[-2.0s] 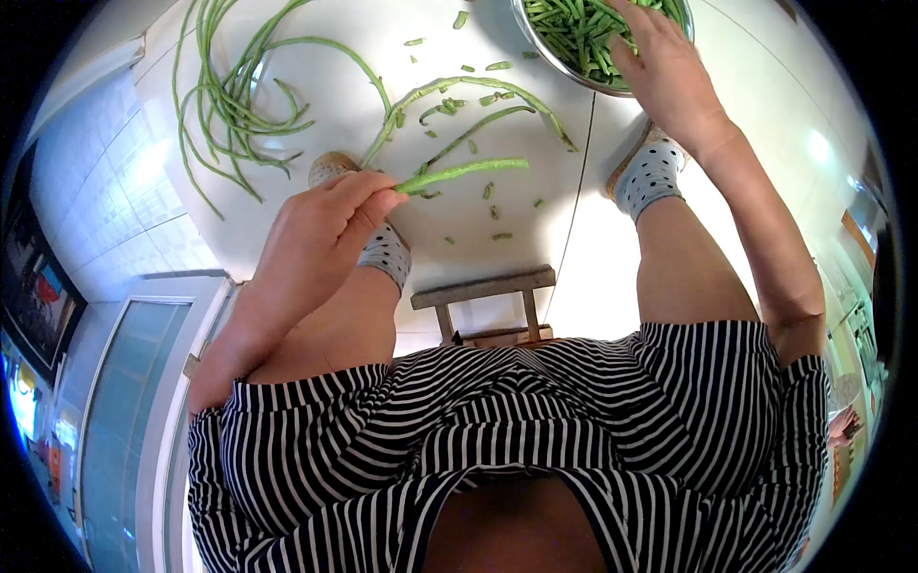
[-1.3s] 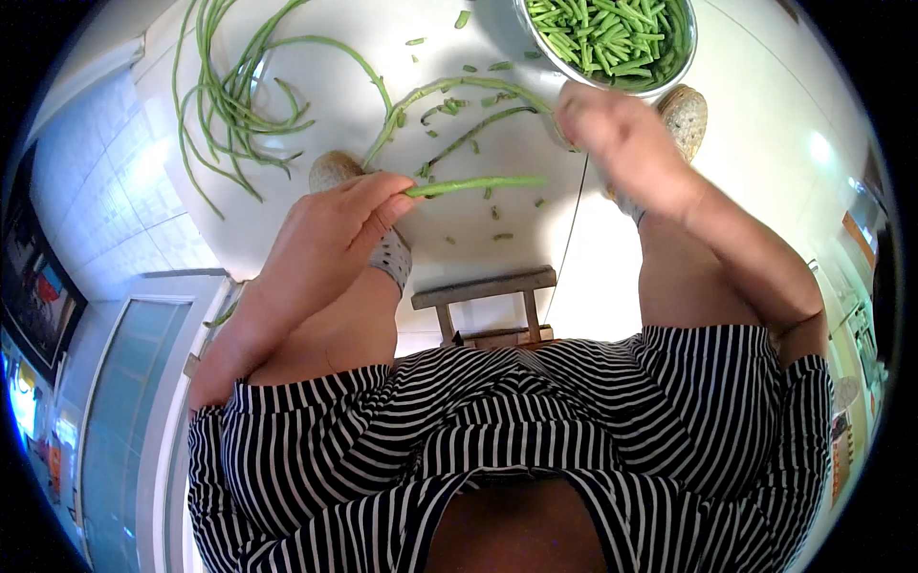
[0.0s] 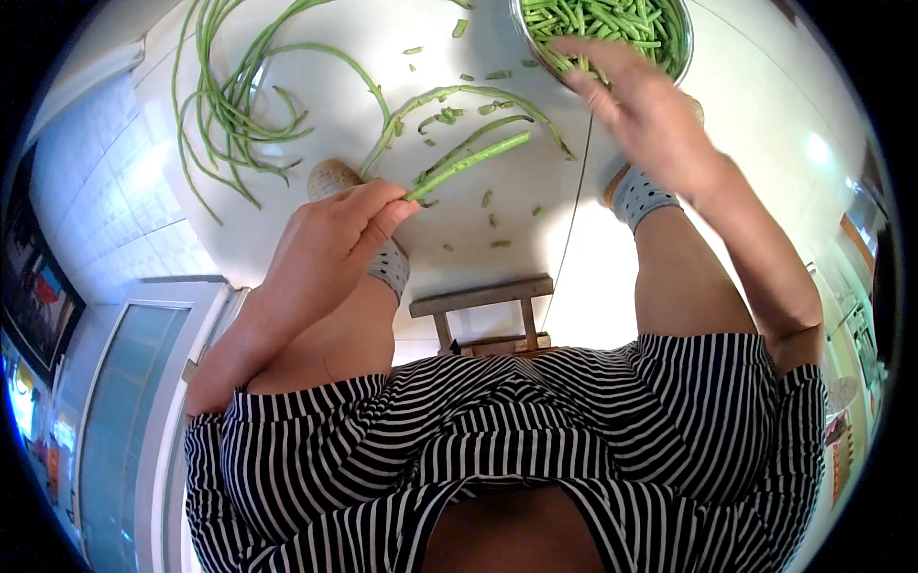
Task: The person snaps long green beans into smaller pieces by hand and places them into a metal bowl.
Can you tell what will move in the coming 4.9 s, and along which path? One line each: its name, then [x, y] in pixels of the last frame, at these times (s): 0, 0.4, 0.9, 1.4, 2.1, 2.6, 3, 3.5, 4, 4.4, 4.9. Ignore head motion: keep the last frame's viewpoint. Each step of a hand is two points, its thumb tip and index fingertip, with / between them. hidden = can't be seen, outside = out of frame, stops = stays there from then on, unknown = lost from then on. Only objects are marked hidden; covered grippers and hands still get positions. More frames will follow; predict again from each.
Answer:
long green bean with brown blemishes: [422, 191] [433, 206] [423, 194] [439, 205] [431, 190] [443, 182] [445, 173] [429, 178] [426, 148] [437, 145] [451, 126]
left hand: [398, 208]/[398, 206] [421, 221]/[419, 205] [412, 207]/[410, 197] [429, 221]/[424, 207] [404, 195]/[413, 196] [421, 195]/[441, 199] [418, 186]/[456, 178] [403, 190]/[441, 188] [342, 133]/[415, 147] [336, 142]/[402, 146] [308, 123]/[305, 107]
right hand: [578, 76]/[566, 39] [533, 179]/[523, 163] [596, 54]/[592, 29] [519, 196]/[511, 179] [523, 202]/[489, 214] [527, 157]/[516, 160] [556, 95]/[541, 117] [606, 52]/[601, 20] [559, 98]/[537, 91] [568, 93]/[550, 97] [562, 153]/[556, 131]

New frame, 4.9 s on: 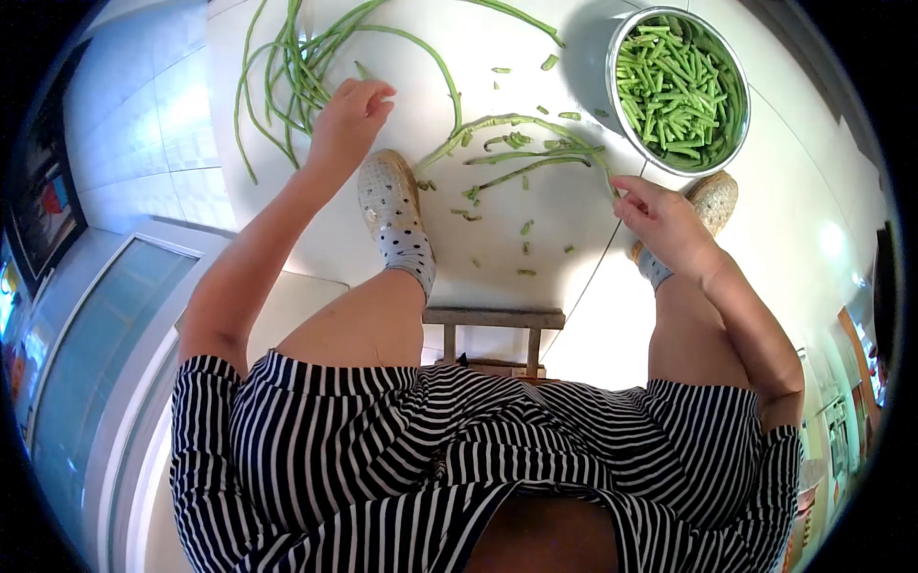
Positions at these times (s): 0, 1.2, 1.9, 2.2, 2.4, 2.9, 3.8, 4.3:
long green bean: hidden [433, 76] [434, 141] [445, 112] [380, 85] [480, 140] [496, 199] [491, 209]
left hand: [388, 107]/[389, 91] [398, 98]/[384, 80] [434, 153]/[439, 135] [419, 126]/[424, 115] [363, 94]/[368, 91] [456, 142]/[457, 135] [476, 198]/[478, 201] [473, 209]/[474, 211]
right hand: [620, 204]/[616, 183] [677, 168]/[637, 114] [643, 173]/[636, 162] [656, 170]/[646, 184] [670, 157]/[650, 162] [617, 178]/[570, 170] [615, 208]/[572, 216] [658, 162]/[640, 182]

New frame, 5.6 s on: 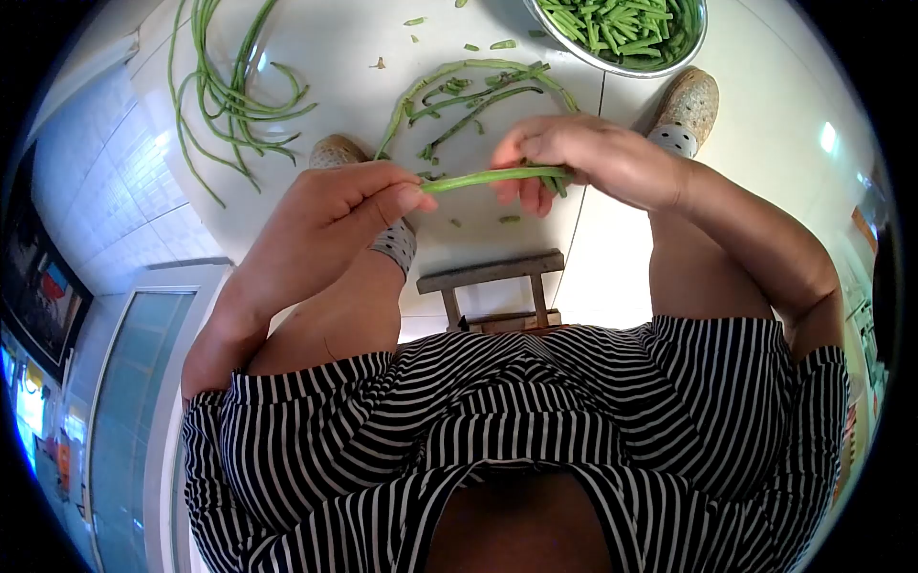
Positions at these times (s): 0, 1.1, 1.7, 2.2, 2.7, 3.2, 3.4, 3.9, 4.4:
long green bean: [427, 186] [453, 191] [421, 178] [435, 179] [433, 176] [440, 179] [435, 171] [465, 204] [451, 166]
left hand: [411, 194]/[421, 201] [432, 190]/[449, 195] [402, 184]/[413, 202] [419, 188]/[430, 207] [412, 182]/[426, 199] [423, 177]/[436, 202] [418, 171]/[435, 199] [447, 200]/[462, 210] [439, 160]/[451, 200]
right hand: [535, 142]/[498, 171] [509, 189]/[485, 168] [582, 46]/[539, 54] [543, 134]/[541, 150] [587, 39]/[569, 18] [567, 81]/[561, 86] [602, 12]/outside [518, 198]/[507, 185] [571, 86]/[564, 88]

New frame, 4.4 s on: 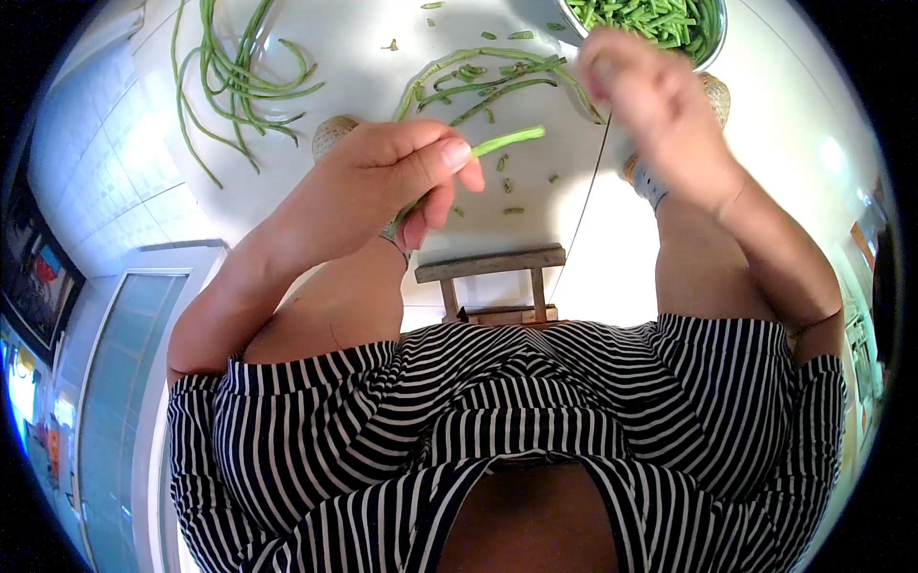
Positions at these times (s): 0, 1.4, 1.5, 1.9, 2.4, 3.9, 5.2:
long green bean: [473, 150] [539, 150] [537, 145] hidden hidden hidden hidden
long green bean: hidden hidden hidden hidden outside [438, 95] [447, 125]
left hand: [464, 143]/[469, 187] [519, 207]/[555, 169] [532, 198]/[574, 167] outside outside [420, 126]/[427, 112] [417, 140]/[423, 146]
right hand: [600, 80]/[591, 82] [542, 97]/[495, 128] [543, 100]/[482, 124] outside [625, 36]/outside [569, 58]/[552, 60] [582, 72]/[578, 98]

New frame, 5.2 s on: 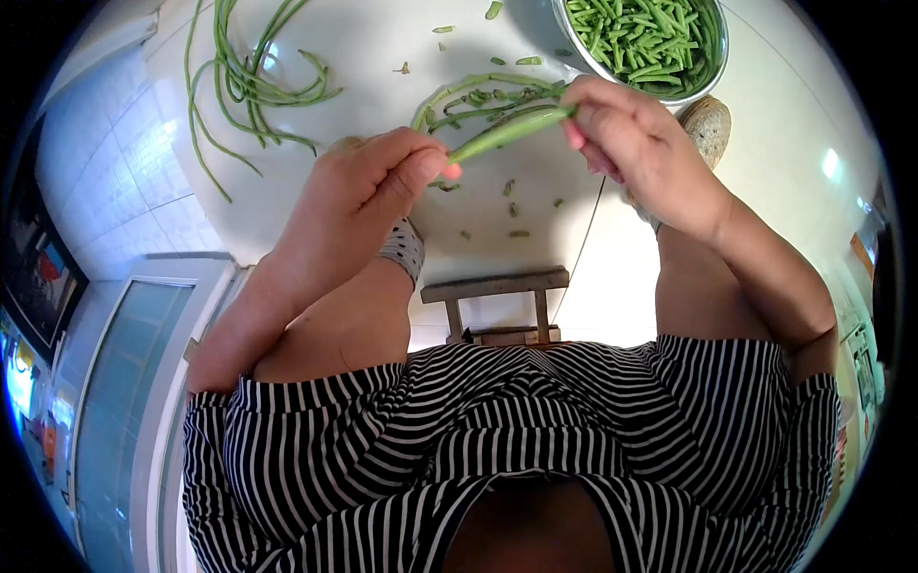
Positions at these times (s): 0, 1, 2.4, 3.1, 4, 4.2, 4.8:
long green bean: [459, 155] [457, 173] [460, 183] [452, 184] [459, 183] [476, 191] [470, 195]
left hand: [431, 169]/[435, 174] [443, 183]/[450, 187] [442, 198]/[440, 204] [435, 195]/[434, 189] [448, 202]/[444, 184] [455, 206]/[456, 195] [457, 212]/[455, 195]
right hand: [589, 105]/[584, 129] [579, 130]/[582, 157] [654, 47]/[644, 44] [572, 170]/[562, 158] [574, 146]/[573, 174] [572, 116]/[569, 144] [661, 50]/[653, 45]

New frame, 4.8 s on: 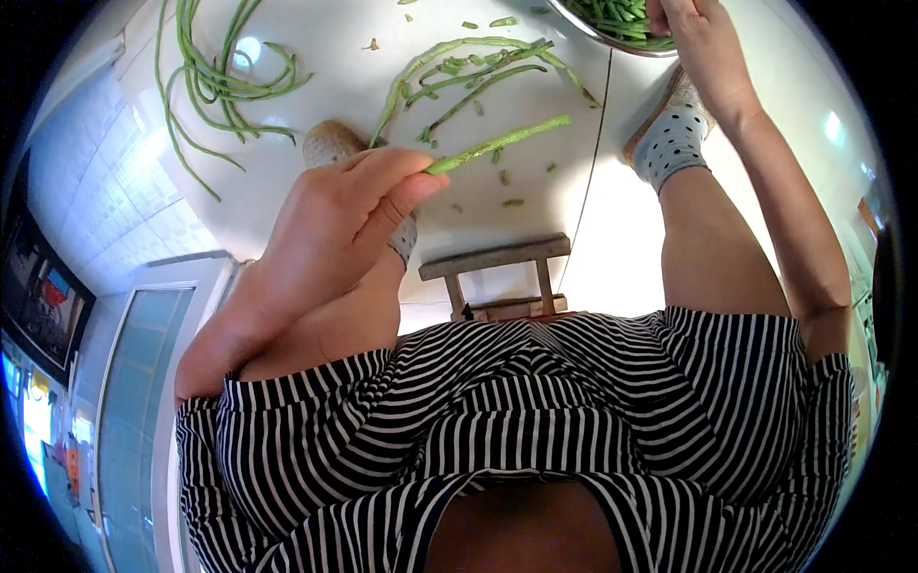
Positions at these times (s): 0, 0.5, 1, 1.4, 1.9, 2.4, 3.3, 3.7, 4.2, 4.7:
long green bean: [439, 166] [452, 176] [435, 166] [464, 183] [415, 137] [408, 121] [457, 174] [455, 166] [473, 186] [448, 161]
left hand: [425, 186]/[423, 168] [432, 189]/[436, 168] [415, 178]/[417, 166] [440, 195]/[437, 176] [399, 152]/[406, 159] [388, 140]/[393, 107] [428, 188]/[434, 169] [433, 181]/[431, 162] [451, 201]/[453, 179] [421, 178]/[425, 155]
right hand: outside [535, 166]/[526, 149] [611, 15]/[597, 39] [528, 174]/[526, 180] [593, 32]/[590, 58] [563, 104]/[559, 114] [539, 192]/[552, 225] [532, 195]/[539, 215] [530, 126]/[517, 148] [552, 82]/[541, 100]

